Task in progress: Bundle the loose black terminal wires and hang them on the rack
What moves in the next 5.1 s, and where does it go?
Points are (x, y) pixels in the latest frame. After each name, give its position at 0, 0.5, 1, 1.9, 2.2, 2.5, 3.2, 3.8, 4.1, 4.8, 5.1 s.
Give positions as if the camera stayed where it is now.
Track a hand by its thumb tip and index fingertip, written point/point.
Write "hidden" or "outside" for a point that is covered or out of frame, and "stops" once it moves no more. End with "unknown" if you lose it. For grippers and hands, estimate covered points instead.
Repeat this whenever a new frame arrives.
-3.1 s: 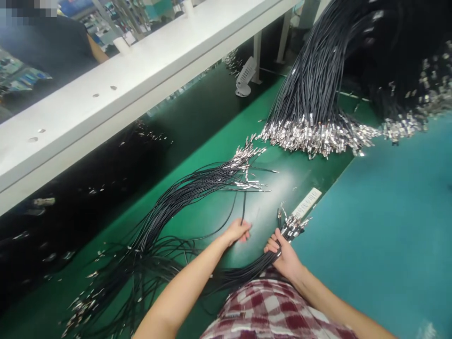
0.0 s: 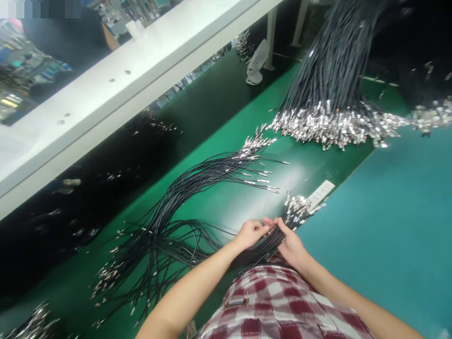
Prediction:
bundle of black terminal wires: (258, 251) (247, 251) (249, 247) (256, 251) (258, 249) (254, 250) (255, 249) (256, 247) (258, 245) (253, 251) (252, 247)
left hand: (266, 225)/(262, 236) (214, 238)/(213, 243) (214, 186)/(214, 187) (240, 237)/(238, 246) (254, 248)/(256, 253) (221, 190)/(221, 185) (217, 210)/(214, 214) (258, 196)/(260, 198) (253, 200)/(251, 198) (235, 215)/(234, 220) (209, 170)/(212, 168)
right hand: (276, 218)/(275, 222) (270, 211)/(270, 217) (271, 208)/(271, 215) (275, 215)/(275, 220) (282, 212)/(274, 216) (277, 214)/(276, 220) (275, 212)/(275, 218) (278, 214)/(279, 220) (279, 214)/(280, 220) (274, 214)/(273, 218) (273, 214)/(274, 220)

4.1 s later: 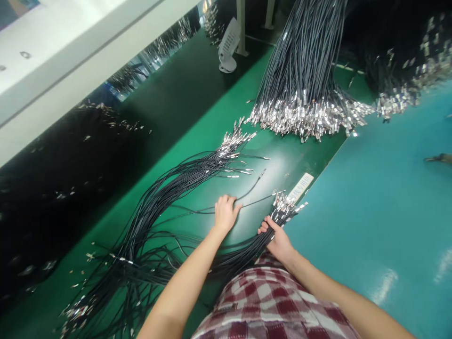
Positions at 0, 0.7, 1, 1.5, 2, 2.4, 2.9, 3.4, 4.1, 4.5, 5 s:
bundle of black terminal wires: (247, 253) (242, 260) (241, 255) (240, 257) (241, 255) (240, 262) (246, 256) (256, 254) (243, 260) (243, 257) (255, 249)
pair of black terminal wires: hidden hidden hidden hidden (199, 172) (149, 165) (244, 226) hidden hidden hidden hidden
left hand: (239, 204)/(236, 201) (220, 224)/(220, 228) (187, 175)/(191, 172) (187, 192)/(186, 195) (194, 181)/(198, 179) (146, 173)/(150, 174) (244, 229)/(246, 239) (255, 242)/(257, 249) (217, 238)/(216, 248) (241, 198)/(244, 204) (251, 246)/(254, 254)
right hand: (265, 216)/(267, 222) (260, 218)/(260, 221) (260, 217)/(261, 222) (258, 215)/(259, 220) (258, 216)/(259, 220) (259, 217)/(260, 221) (259, 221)/(258, 217) (263, 221)/(262, 221) stops

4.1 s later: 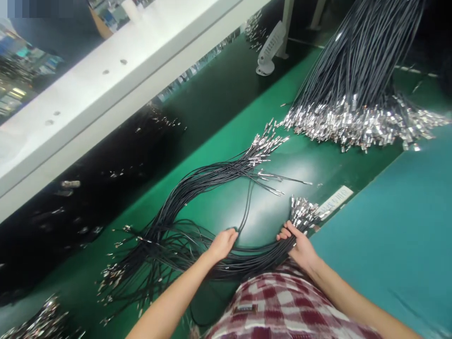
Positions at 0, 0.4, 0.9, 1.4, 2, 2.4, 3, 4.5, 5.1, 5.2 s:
bundle of black terminal wires: (263, 260) (263, 257) (277, 252) (264, 262) (265, 260) (264, 257) (262, 255) (271, 255) (261, 253) (262, 254)
few black terminal wires: hidden hidden hidden hidden hidden hidden hidden hidden (234, 172) (243, 189)
left hand: (237, 233)/(235, 243) (266, 198)/(268, 205) (273, 248)/(275, 256) (225, 202)/(224, 200) (212, 198)/(213, 195) (241, 187)/(246, 181) (229, 191)/(229, 190) (260, 249)/(259, 258) (229, 180)/(230, 180) (240, 195)/(239, 197)

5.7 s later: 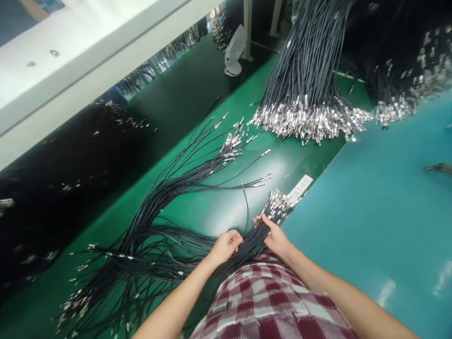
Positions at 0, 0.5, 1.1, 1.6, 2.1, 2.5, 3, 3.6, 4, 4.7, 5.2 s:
bundle of black terminal wires: (247, 247) (244, 248) (249, 248) (241, 248) (243, 247) (243, 243) (241, 253) (240, 249) (244, 243) (254, 239) (248, 243)
few black terminal wires: (226, 185) (226, 185) (226, 185) (226, 185) (226, 185) (239, 208) hidden hidden hidden hidden hidden
left hand: (243, 239)/(240, 245) (242, 223)/(241, 231) (243, 258)/(238, 261) (229, 200)/(229, 201) (237, 201)/(236, 199) (234, 218)/(236, 219) (205, 188)/(205, 184) (227, 224)/(220, 223) (249, 215)/(247, 223) (255, 245)/(255, 247) (239, 247)/(235, 247)
right hand: (259, 214)/(260, 216) (261, 215)/(262, 217) (260, 215)/(259, 214) (259, 214)/(259, 216) (260, 215)/(258, 212) (258, 212)/(256, 212) (257, 217)/(258, 212) (256, 215)/(257, 214) (258, 213)/(259, 213) (255, 217)/(256, 215) (266, 223)/(262, 214)

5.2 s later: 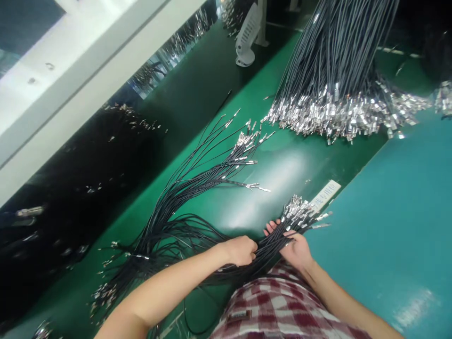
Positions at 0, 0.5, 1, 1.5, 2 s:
bundle of black terminal wires: (263, 254) (255, 255) (252, 252) (265, 252) (254, 255)
left hand: (253, 257)/(249, 258) (251, 237)/(243, 239) (219, 172)/(219, 173) (265, 233)/(266, 236) (242, 199)/(243, 199)
right hand: (283, 234)/(279, 222) (278, 222)/(276, 223) (274, 220)/(275, 224) (275, 226)/(274, 223) (272, 221)/(273, 221)

